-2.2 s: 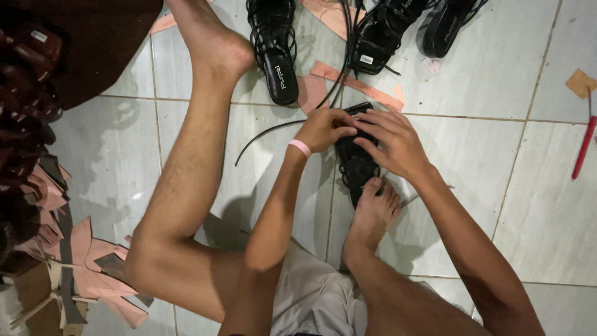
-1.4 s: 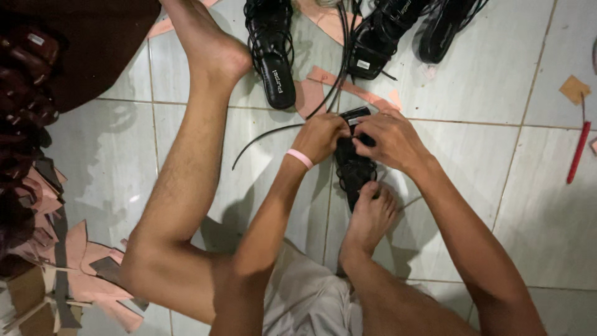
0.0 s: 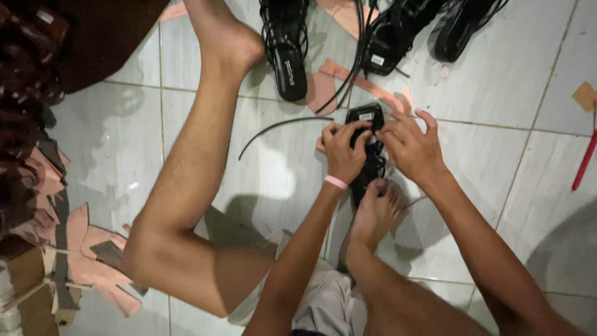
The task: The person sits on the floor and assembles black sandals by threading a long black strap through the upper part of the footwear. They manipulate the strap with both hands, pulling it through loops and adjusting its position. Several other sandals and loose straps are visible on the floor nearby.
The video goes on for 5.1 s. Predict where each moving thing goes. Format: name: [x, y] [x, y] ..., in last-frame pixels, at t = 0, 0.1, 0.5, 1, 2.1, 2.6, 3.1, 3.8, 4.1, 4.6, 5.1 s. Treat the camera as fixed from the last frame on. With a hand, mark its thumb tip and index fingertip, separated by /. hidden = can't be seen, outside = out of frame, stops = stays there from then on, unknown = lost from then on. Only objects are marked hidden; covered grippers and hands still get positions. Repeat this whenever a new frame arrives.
left hand: [368, 134]/[368, 127] [371, 133]/[368, 120] [376, 133]/[373, 127] [369, 135]/[369, 129] [368, 137]/[370, 128] [370, 142]/[370, 133] [364, 137]/[359, 127] [363, 139]/[357, 125] [359, 142]/[359, 132] [356, 139]/[356, 135] [361, 139]/[359, 135]
right hand: [383, 138]/[382, 136] [382, 138]/[380, 131] [382, 138]/[379, 137] [383, 142]/[382, 141] [380, 128]/[376, 121] [378, 120]/[377, 113] [385, 132]/[387, 122] [376, 137]/[368, 131] [376, 144]/[375, 124] [373, 138]/[368, 125] [381, 136]/[381, 119]

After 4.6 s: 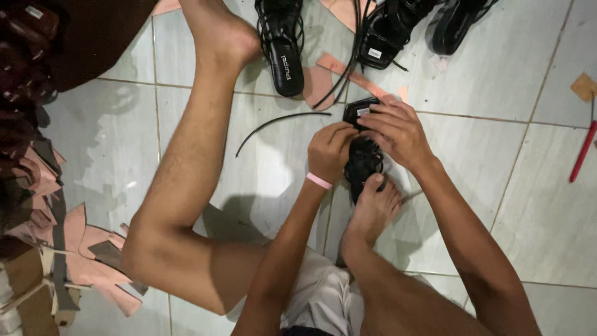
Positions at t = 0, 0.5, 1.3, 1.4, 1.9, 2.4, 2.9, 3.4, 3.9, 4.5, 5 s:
left hand: [352, 137]/[352, 133] [356, 137]/[354, 133] [368, 139]/[363, 116] [370, 133]/[366, 121] [373, 137]/[361, 123] [368, 134]/[344, 116] [350, 136]/[350, 127] [358, 137]/[355, 126] [357, 133]/[354, 121] [353, 130]/[352, 130] [345, 139]/[347, 123]
right hand: [369, 135]/[363, 122] [376, 133]/[376, 116] [379, 131]/[374, 118] [378, 128]/[375, 118] [382, 123]/[374, 118] [379, 128]/[376, 118] [379, 132]/[379, 110] [374, 130]/[376, 124] [374, 132]/[366, 126] [373, 132]/[376, 125] [377, 136]/[379, 127]

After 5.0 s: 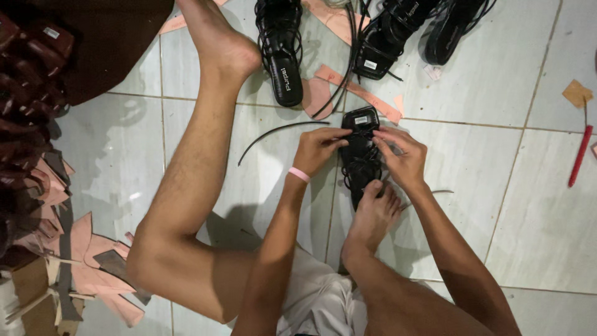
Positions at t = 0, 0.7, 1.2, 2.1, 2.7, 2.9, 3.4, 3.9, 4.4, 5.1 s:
left hand: [345, 143]/[347, 129] [354, 146]/[356, 119] [372, 134]/[371, 130] [368, 117]/[364, 117] [356, 144]/[359, 112] [362, 147]/[364, 118] [359, 134]/[359, 128] [354, 126]/[353, 125] [357, 128]/[355, 125] [368, 139]/[371, 130]

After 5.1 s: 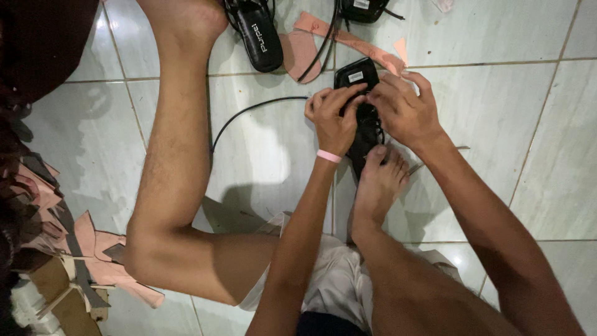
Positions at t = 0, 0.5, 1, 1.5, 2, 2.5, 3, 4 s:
black strappy sandal: [364, 119] [373, 120] [366, 131] [360, 127] [358, 129] [352, 130] [347, 131] [346, 139]
curved black strap: [250, 107] [245, 93] [232, 107] stops
left hand: [360, 98]/[362, 87] [310, 77]/[314, 70] [359, 100]/[354, 95] [361, 109]/[352, 98] [370, 107]/[348, 99] [366, 101]/[357, 86] [355, 116]/[345, 76] [352, 107]/[349, 86]
right hand: [374, 97]/[373, 95] [395, 105]/[396, 104] [395, 97]/[393, 98] [384, 92]/[382, 83] [371, 72]/[368, 69] [380, 98]/[381, 83] [376, 104]/[382, 81] [376, 98]/[373, 85]

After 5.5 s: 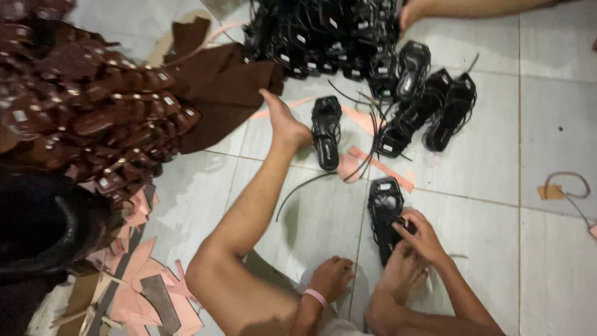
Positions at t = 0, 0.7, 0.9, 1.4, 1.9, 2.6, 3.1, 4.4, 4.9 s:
black strappy sandal: [386, 220] [486, 194] [481, 198] [492, 217] stops
black strappy sandal: [451, 112] [451, 112] [451, 112] [451, 112] [451, 112] [451, 112] [457, 135] [346, 240] [341, 234]
long black strap: hidden hidden hidden hidden [385, 157] [484, 154] [471, 147] [392, 213] [397, 204]
left hand: [354, 274]/[352, 264] [307, 272]/[304, 257] [296, 249]/[296, 236] [291, 198]/[291, 192] [302, 187]/[303, 179] [302, 191]/[304, 186] [308, 198]/[309, 193] [330, 250]/[352, 244] [332, 256]/[346, 242]
right hand: [397, 227]/[402, 223] [496, 196]/[502, 191] [485, 200]/[511, 187] [534, 269]/[544, 255] [353, 193]/[366, 192] [448, 193]/[439, 190] [432, 161]/[435, 176] [400, 243]/[391, 235] [386, 234]/[386, 230]

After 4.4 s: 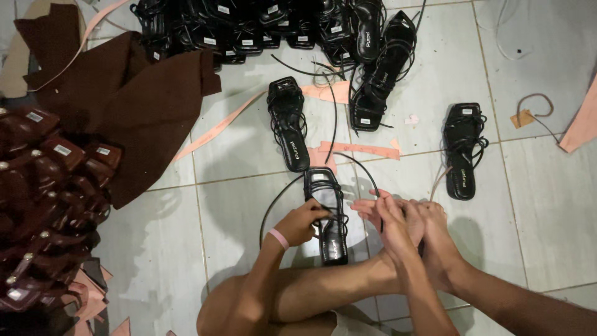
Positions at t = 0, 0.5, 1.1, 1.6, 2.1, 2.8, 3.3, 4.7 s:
black strappy sandal: [326, 216] [309, 211] [308, 213] [312, 203] [299, 195] [303, 185] [293, 191] [287, 197]
long black strap: [366, 170] [368, 158] [322, 178] [325, 176] [358, 248] [345, 259] [351, 261] [329, 240]
left hand: [311, 226]/[333, 213] [316, 233]/[326, 214] [325, 230]/[331, 226] [333, 228]/[331, 224] [329, 221]/[326, 218] stops
right hand: [380, 199]/[370, 192] [363, 192]/[363, 188] [331, 201]/[329, 196] [334, 202]/[333, 198] [342, 222]/[338, 220] [343, 239]/[338, 230] [360, 295]/[357, 291] [323, 242]/[322, 237]

